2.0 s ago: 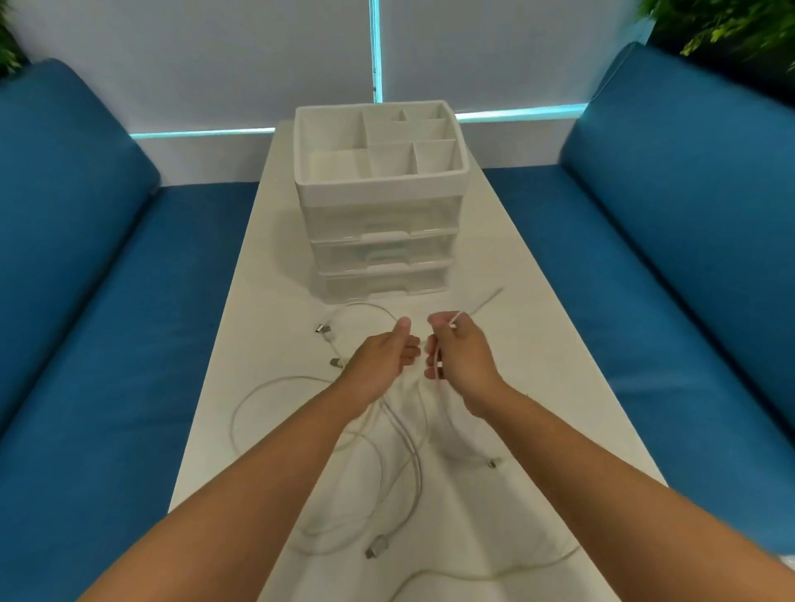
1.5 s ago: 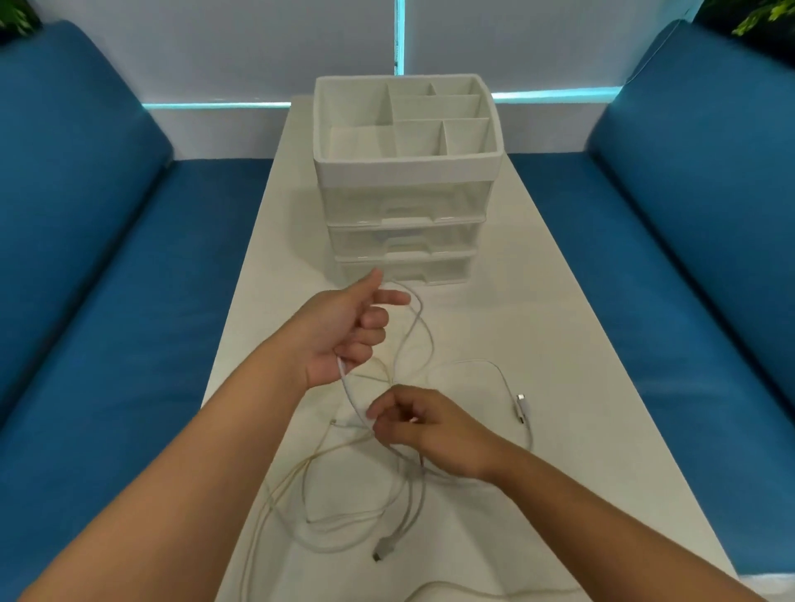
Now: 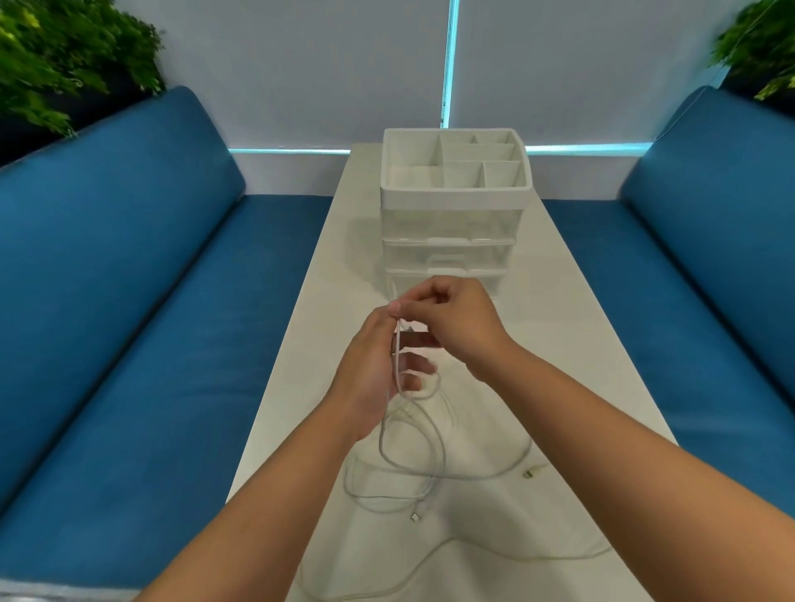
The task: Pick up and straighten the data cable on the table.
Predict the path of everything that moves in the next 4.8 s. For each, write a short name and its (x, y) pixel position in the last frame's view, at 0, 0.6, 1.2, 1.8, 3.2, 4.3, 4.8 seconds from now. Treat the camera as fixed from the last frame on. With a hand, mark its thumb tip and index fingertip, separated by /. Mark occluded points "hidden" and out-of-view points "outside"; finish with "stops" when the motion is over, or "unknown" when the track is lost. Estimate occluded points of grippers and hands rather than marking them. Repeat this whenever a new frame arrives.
bunch of white data cables: (400, 403) (401, 423) (411, 399) (426, 404) (454, 394) (455, 376) (452, 355)
left hand: (396, 307)/(427, 309) (373, 314)/(395, 323) (353, 306)/(377, 309) (404, 313)/(421, 316) (437, 316)/(457, 320) (422, 264)/(446, 270) (428, 263)/(455, 263)
right hand: (390, 303)/(399, 303) (417, 372)/(433, 385) (504, 276)/(494, 281) (444, 288)/(427, 287) (435, 289)/(427, 307) (451, 308)/(433, 307) (482, 333)/(462, 275)

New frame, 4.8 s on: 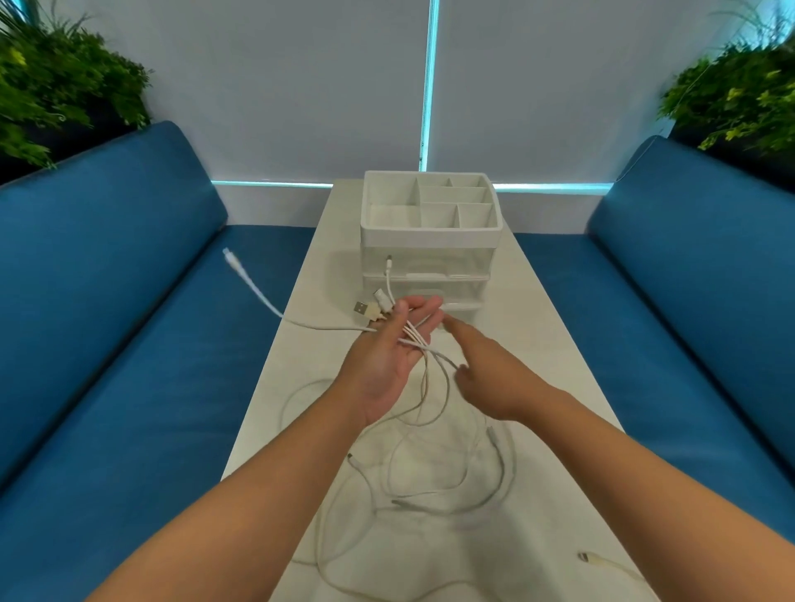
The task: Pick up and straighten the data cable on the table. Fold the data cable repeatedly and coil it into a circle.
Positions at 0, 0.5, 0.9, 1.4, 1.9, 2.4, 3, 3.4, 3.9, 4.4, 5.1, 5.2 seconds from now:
bunch of white data cables: (429, 391) (406, 381) (429, 385) (443, 390) (438, 402) (461, 423) (451, 434) (450, 443) (468, 442) (466, 441) (441, 393) (439, 397)
left hand: (405, 302)/(431, 301) (345, 292)/(366, 283) (401, 295)/(427, 295) (414, 295)/(440, 298) (405, 290)/(431, 289) (378, 264)/(386, 272) (401, 284)/(418, 297) (384, 264)/(389, 285) (403, 305)/(415, 325) (332, 239)/(350, 266) (346, 216)/(361, 234) (351, 216)/(359, 240)
right hand: (457, 368)/(438, 312) (487, 364)/(480, 329) (421, 354)/(411, 334) (428, 365)/(415, 338) (407, 376)/(408, 387) (406, 359)/(424, 398) (400, 384)/(424, 409) (410, 381)/(435, 429) (428, 370)/(436, 399) (414, 373)/(427, 408) (415, 406)/(444, 435) (421, 406)/(446, 440)

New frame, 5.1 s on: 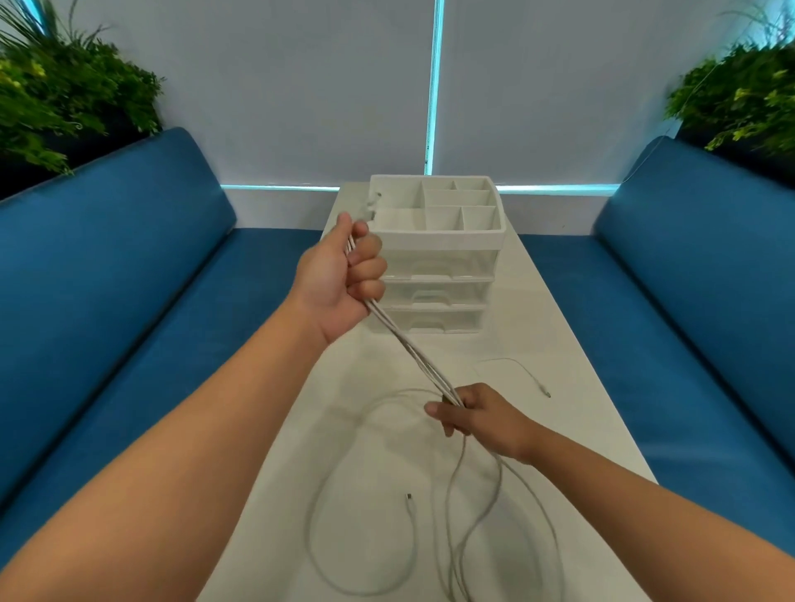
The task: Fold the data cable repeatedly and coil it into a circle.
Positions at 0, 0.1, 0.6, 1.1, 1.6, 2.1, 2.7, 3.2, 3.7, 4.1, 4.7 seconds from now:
bunch of white data cables: (445, 391) (443, 395) (457, 357) (443, 363) (462, 292) (454, 302) (404, 321) (407, 322) (418, 301) (422, 307) (427, 314)
left hand: (353, 220)/(367, 238) (357, 220)/(365, 243) (359, 236)/(367, 258) (325, 248)/(335, 267) (350, 252)/(386, 277) (414, 205)/(426, 223) (323, 225)/(328, 242) (324, 227)/(332, 244) (324, 213)/(336, 231) (322, 211)/(337, 227) (349, 218)/(358, 236)
right hand: (420, 404)/(448, 432) (426, 404)/(451, 437) (466, 367)/(455, 377) (476, 373)/(492, 397) (482, 303)/(495, 338) (433, 315)/(445, 343) (447, 337)/(454, 368) (457, 357)/(449, 380) (481, 321)/(498, 348) (494, 341)/(504, 363) (509, 363)/(520, 382)

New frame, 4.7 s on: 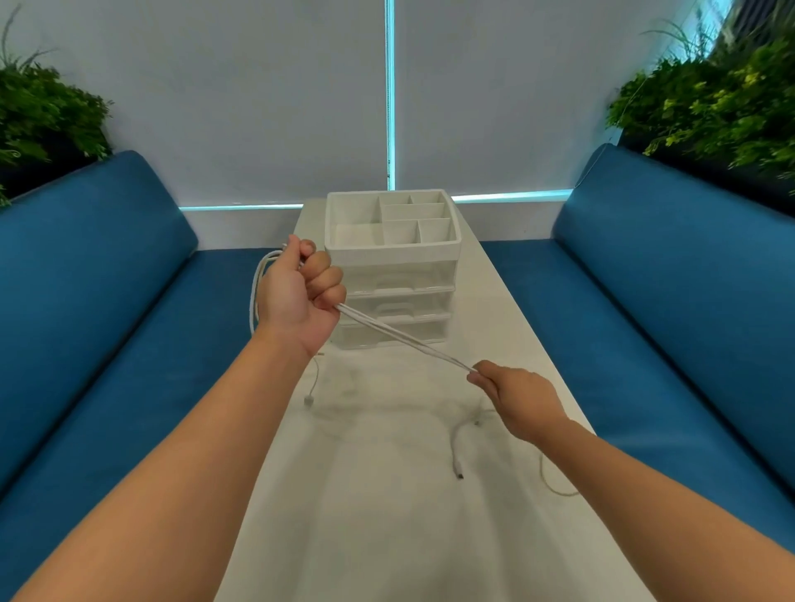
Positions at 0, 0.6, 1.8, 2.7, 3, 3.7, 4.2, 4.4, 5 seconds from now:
bunch of white data cables: (385, 329) (370, 321) (356, 286) (375, 253) (368, 312) (315, 350) (321, 364) (313, 360) (312, 354)
left hand: (299, 240)/(307, 257) (276, 238)/(283, 255) (306, 228)/(336, 239) (399, 261)/(426, 267) (332, 235)/(344, 249) (274, 298)/(272, 305) (278, 313)/(281, 316) (271, 308)/(271, 312) (271, 297)/(272, 303)
right hand: (471, 371)/(483, 388) (477, 373)/(481, 387) (390, 306)/(401, 340) (357, 224)/(354, 258) (386, 361)/(395, 383) (430, 383)/(440, 401) (451, 395)/(442, 397) (449, 387)/(470, 410) (443, 417)/(441, 427)

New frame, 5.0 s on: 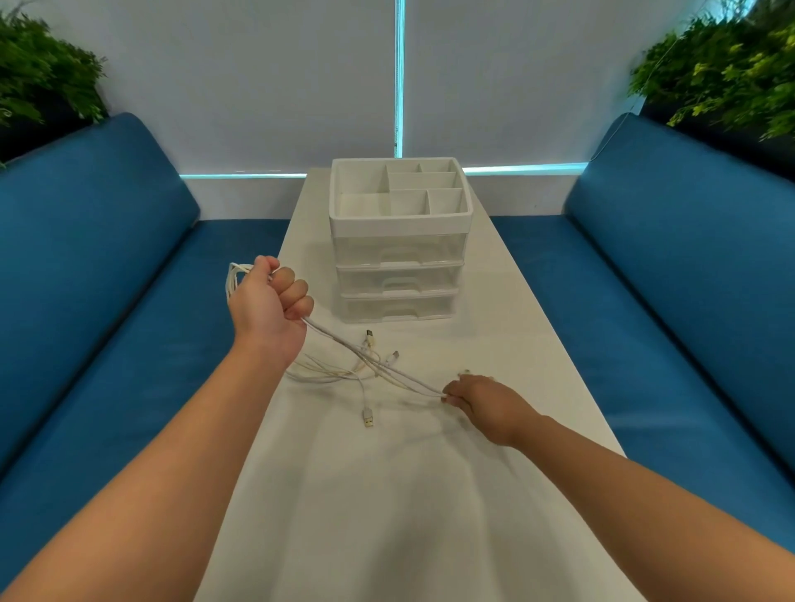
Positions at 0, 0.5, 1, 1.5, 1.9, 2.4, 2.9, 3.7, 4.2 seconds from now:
bunch of white data cables: (317, 328) (310, 322) (325, 302) (322, 311) (316, 305) (315, 308) (310, 297) (310, 306) (322, 292)
left hand: (274, 267)/(275, 273) (256, 261)/(256, 272) (269, 231)/(274, 240) (265, 241)/(273, 252) (259, 243)/(265, 254) (253, 241)/(259, 248) (246, 232)/(254, 236) (246, 247)/(251, 249) (256, 229)/(267, 233)
right hand: (449, 393)/(446, 403) (472, 379)/(485, 403) (480, 375)/(495, 411) (515, 373)/(513, 393) (514, 350)/(506, 377) (510, 362)/(526, 395) (510, 384)/(524, 394) (502, 355)/(527, 401) (510, 374)/(516, 409)

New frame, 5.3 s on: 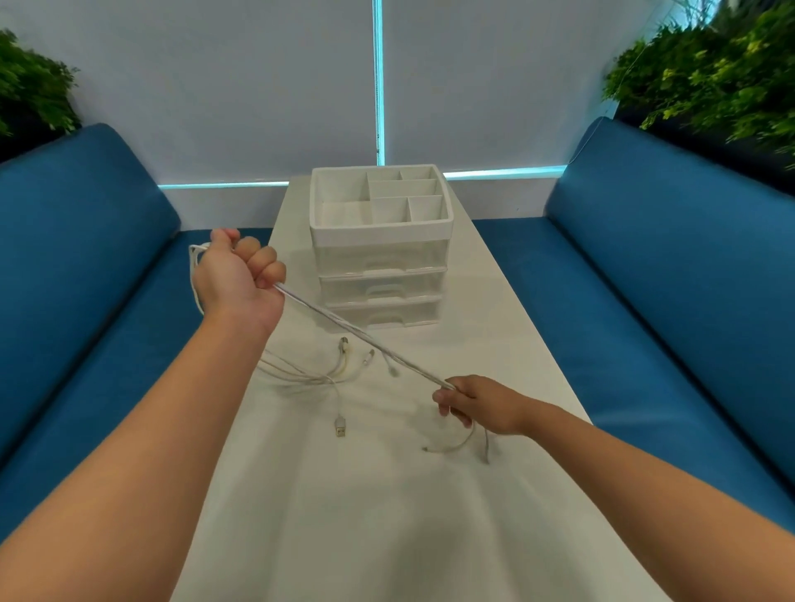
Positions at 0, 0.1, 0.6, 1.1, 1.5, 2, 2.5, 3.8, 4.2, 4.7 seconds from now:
bunch of white data cables: (301, 300) (307, 308) (315, 296) (307, 294) (296, 291) (318, 315) (344, 260) (341, 262) (394, 258) (442, 291)
left hand: (234, 239)/(242, 243) (237, 242)/(248, 248) (266, 237)/(255, 252) (246, 227)/(241, 242) (232, 226)/(226, 240) (272, 237)/(285, 246) (339, 230)/(373, 223) (366, 240)/(404, 243) (356, 241)/(397, 242) (370, 271)/(384, 272)
right hand: (432, 394)/(445, 413) (439, 395)/(458, 420) (470, 373)/(478, 405) (472, 388)/(459, 400) (486, 365)/(482, 379) (460, 405)/(439, 370) (343, 277)/(339, 283) (368, 237)/(370, 243) (426, 231)/(420, 276) (506, 277)/(503, 305)

